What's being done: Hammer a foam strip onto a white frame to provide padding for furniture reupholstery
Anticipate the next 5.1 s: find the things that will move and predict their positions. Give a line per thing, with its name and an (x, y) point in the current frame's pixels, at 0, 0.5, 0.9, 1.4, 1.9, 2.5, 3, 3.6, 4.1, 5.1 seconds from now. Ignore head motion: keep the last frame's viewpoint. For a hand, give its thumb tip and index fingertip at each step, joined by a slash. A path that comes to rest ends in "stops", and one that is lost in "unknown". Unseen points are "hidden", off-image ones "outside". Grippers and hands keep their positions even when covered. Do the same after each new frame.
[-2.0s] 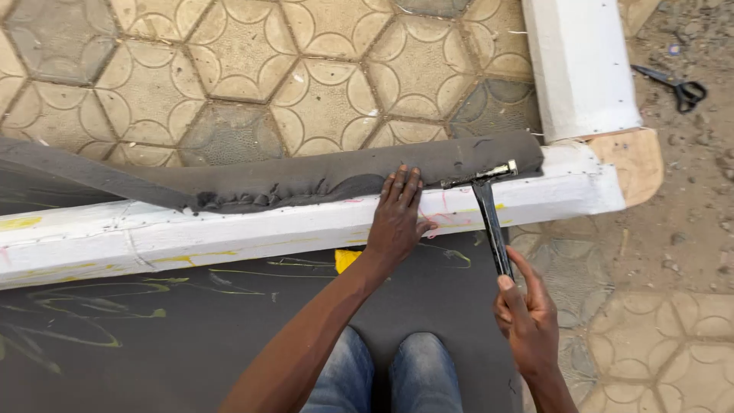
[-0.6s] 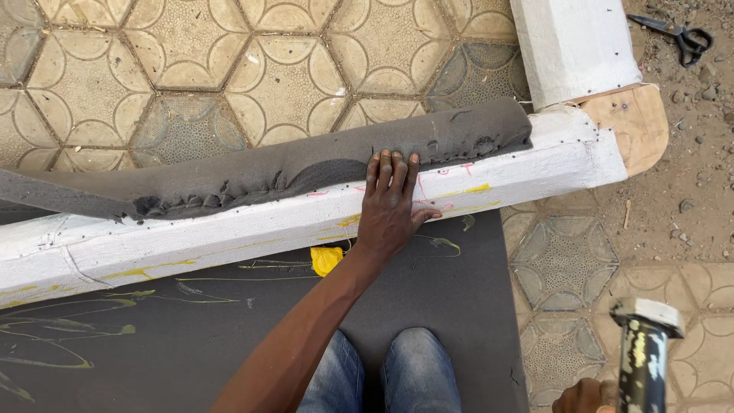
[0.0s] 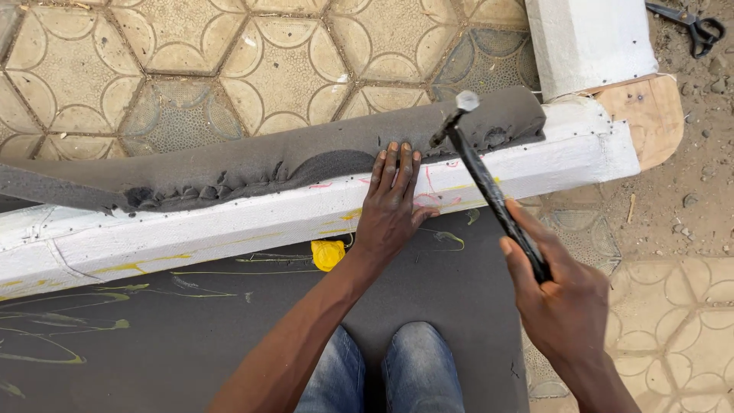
black-handled hammer: (489, 189) (465, 191) (489, 186) (485, 189) (601, 296) (477, 181) (544, 184) (496, 188) (569, 245) (560, 205)
left hand: (442, 210)/(420, 153) (443, 213)/(418, 155) (442, 212)/(418, 154) (438, 213)/(418, 154) (435, 211)/(411, 148) (431, 207)/(404, 156) (433, 207)/(402, 157) (441, 205)/(401, 154) (452, 202)/(427, 145) (453, 212)/(422, 151)
right hand: (510, 246)/(522, 208) (492, 237)/(492, 209) (504, 243)/(518, 213) (509, 247)/(515, 208) (609, 353)/(597, 310) (492, 242)/(503, 212) (514, 248)/(537, 222) (525, 257)/(515, 213) (589, 326)/(595, 281) (533, 257)/(563, 235)

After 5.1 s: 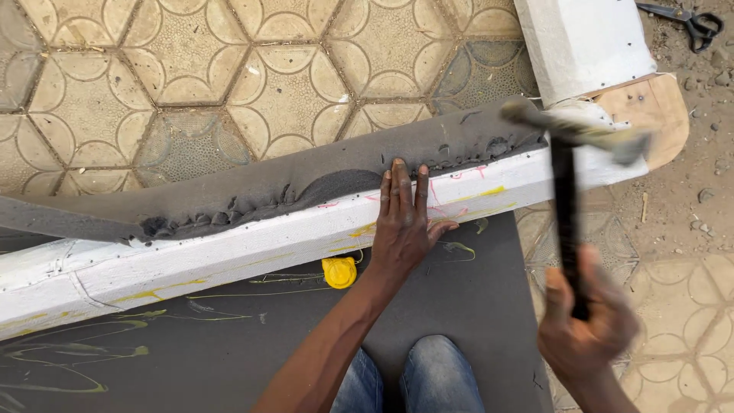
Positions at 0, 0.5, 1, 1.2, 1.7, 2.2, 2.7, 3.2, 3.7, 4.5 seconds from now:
black-handled hammer: (567, 212) (485, 209) (480, 164) (397, 57) (369, 79) (361, 82) (362, 84) (371, 88) (370, 100) (367, 152)
left hand: (460, 224)/(425, 166) (459, 224)/(425, 167) (460, 222)/(413, 171) (448, 209)/(408, 174) (344, 119)/(330, 122) (376, 143)/(363, 130) (372, 182)/(373, 141) (360, 168)/(375, 155) (364, 177)/(375, 160) (364, 183)/(373, 177)
right hand: (543, 266)/(572, 243) (507, 261)/(516, 231) (481, 211)/(488, 189) (410, 114)/(415, 115) (372, 135)/(396, 128) (377, 136)/(396, 126) (371, 136)/(395, 124) (380, 177)/(395, 141) (385, 175)/(395, 148) (397, 182)/(402, 183)

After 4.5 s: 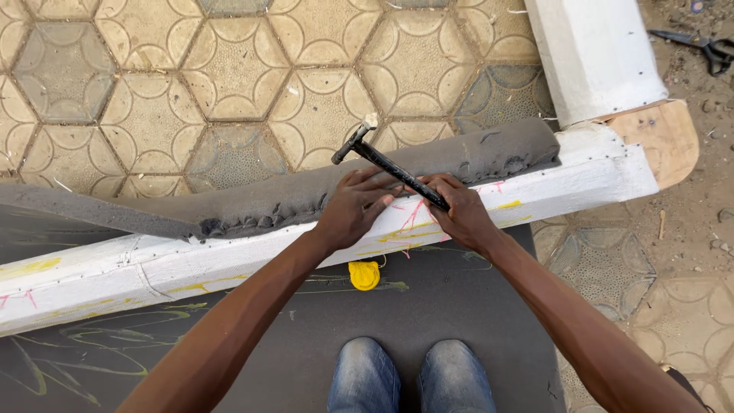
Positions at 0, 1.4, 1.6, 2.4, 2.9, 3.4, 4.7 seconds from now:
black-handled hammer: (397, 172) (490, 230) (442, 225) (437, 222) (680, 356) (459, 222) (495, 215)
left hand: (393, 199)/(401, 193) (403, 193)/(410, 158) (401, 194)/(409, 160) (399, 195)/(411, 161) (398, 195)/(409, 160) (408, 192)/(409, 161) (404, 192)/(419, 172)
right hand: (422, 199)/(426, 200) (518, 306)/(521, 254) (465, 272)/(462, 237) (461, 270)/(458, 241) (617, 385)/(618, 385) (482, 266)/(481, 239) (504, 258)/(512, 235)

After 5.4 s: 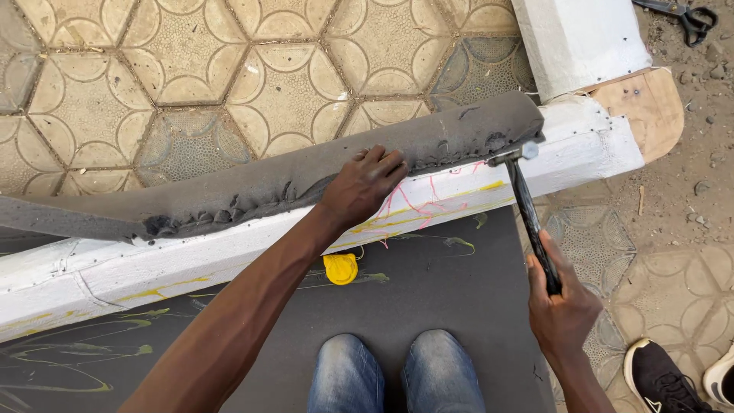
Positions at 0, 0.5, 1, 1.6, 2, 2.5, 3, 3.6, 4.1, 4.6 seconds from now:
black-handled hammer: (529, 216) (511, 215) (491, 214) (433, 208) (442, 208) (468, 208) (591, 323) (501, 237) (457, 224) (410, 210)
left hand: (396, 176)/(402, 169) (391, 179)/(395, 172) (383, 189)/(394, 168) (380, 187)/(387, 178) (383, 189)/(390, 178) (382, 185)/(385, 181) (345, 181)/(360, 167) (348, 190)/(362, 179) (352, 180)/(356, 183) (337, 207)/(357, 182)

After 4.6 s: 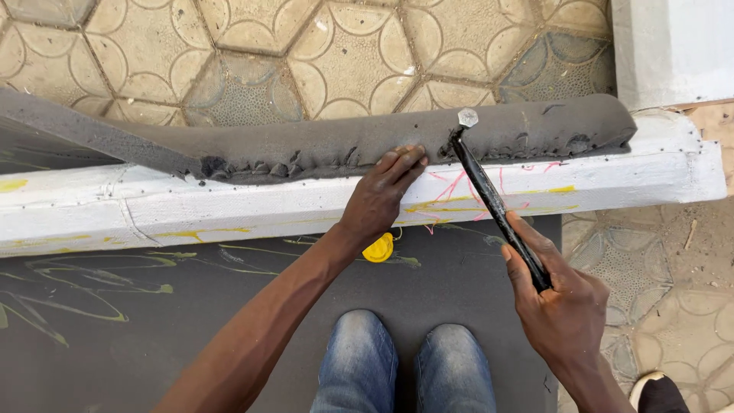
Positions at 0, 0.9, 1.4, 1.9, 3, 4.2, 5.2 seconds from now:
black-handled hammer: (491, 198) (482, 201) (560, 248) (518, 206) (517, 210) (394, 134) (584, 325)
left hand: (398, 183)/(425, 161) (410, 177)/(423, 163) (410, 178)/(422, 165) (412, 182)/(434, 164) (411, 184)/(429, 168) (382, 170)/(396, 167) (408, 204)/(397, 164)
right hand: (509, 252)/(517, 219) (509, 250)/(517, 222) (600, 325)/(582, 269) (541, 274)/(553, 236) (534, 271)/(554, 252) (407, 172)/(418, 169) (606, 360)/(581, 381)

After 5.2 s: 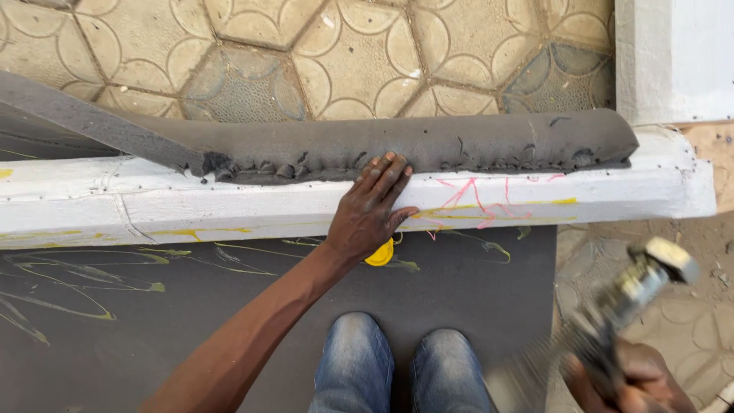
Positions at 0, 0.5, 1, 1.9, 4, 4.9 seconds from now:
black-handled hammer: (602, 344) (558, 273) (670, 367) (502, 211) (539, 241) (516, 220)
right hand: (626, 381)/(597, 398) (572, 309)/(575, 285) (656, 391)/(645, 386) (531, 269)/(548, 248) (562, 314)/(577, 269) (519, 270)/(532, 249)

